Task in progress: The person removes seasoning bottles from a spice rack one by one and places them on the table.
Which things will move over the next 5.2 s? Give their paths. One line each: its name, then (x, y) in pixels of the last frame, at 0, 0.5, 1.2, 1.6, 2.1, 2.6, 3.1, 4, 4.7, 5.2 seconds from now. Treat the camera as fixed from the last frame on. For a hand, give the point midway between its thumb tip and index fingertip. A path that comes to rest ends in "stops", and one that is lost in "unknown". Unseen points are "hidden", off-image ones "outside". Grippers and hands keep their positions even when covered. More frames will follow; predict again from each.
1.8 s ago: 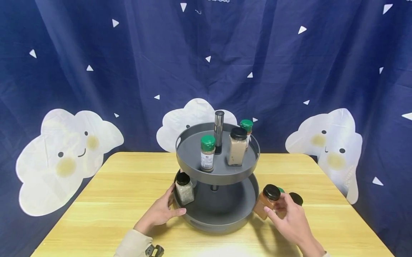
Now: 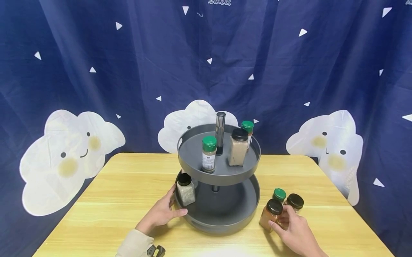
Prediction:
left hand: (179, 197) (179, 197) (179, 197) (179, 197) (178, 192) (180, 184) (184, 186) stops
right hand: (273, 218) (273, 215) (258, 208) (232, 218) (230, 226) stops

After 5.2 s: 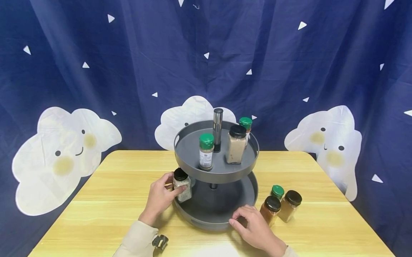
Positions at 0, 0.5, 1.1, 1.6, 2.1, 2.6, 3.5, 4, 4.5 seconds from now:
black-lidded jar of pale seasoning: (182, 185) (180, 183) (178, 181) (175, 180) (171, 179) (167, 181) (163, 187) (158, 189) (158, 194)
left hand: (181, 182) (178, 180) (176, 177) (173, 176) (168, 176) (164, 177) (159, 182) (155, 184) (155, 189)

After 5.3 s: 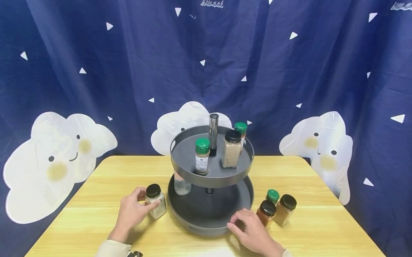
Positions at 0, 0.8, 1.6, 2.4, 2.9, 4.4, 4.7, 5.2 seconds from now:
pink-capped glass shaker: (182, 184) (182, 184) (182, 184) (182, 184) (182, 184) (189, 202) stops
left hand: (152, 198) (152, 195) (151, 188) (169, 194) (181, 199) (187, 199) (187, 198) (185, 197)

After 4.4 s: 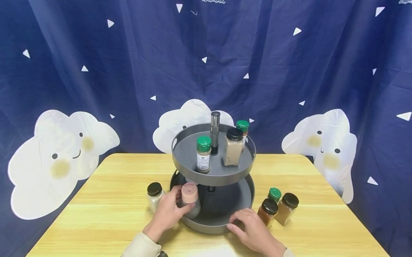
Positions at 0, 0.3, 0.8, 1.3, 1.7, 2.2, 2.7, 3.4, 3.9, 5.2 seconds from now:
pink-capped glass shaker: (191, 200) (190, 199) (188, 198) (187, 197) (186, 196) (183, 195) (179, 195) (172, 198) (167, 201) (162, 207)
left hand: (189, 197) (188, 196) (187, 195) (186, 194) (184, 192) (181, 192) (176, 191) (169, 195) (165, 198) (159, 202)

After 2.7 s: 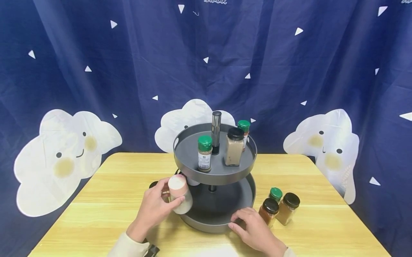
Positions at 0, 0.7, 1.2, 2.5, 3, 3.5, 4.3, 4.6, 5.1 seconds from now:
pink-capped glass shaker: (180, 194) (172, 199) (166, 203) (161, 207) (164, 210) (163, 213) (163, 214) stops
left hand: (178, 190) (170, 194) (167, 197) (161, 201) (164, 206) (164, 211) (164, 211) (163, 211) (161, 208)
right hand: (229, 225) (229, 226) (229, 225) (229, 225) (229, 225) (229, 225) (229, 225) (228, 225) (221, 230)

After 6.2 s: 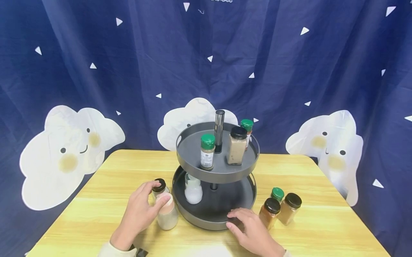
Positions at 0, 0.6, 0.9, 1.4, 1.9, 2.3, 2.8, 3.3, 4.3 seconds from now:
salt shaker with pale green cap: (193, 189) (193, 189) (193, 189) (193, 189) (200, 195) stops
left hand: (162, 192) (172, 194) (183, 196) (194, 196) (195, 193) (194, 190) (194, 187) (196, 188) (200, 189)

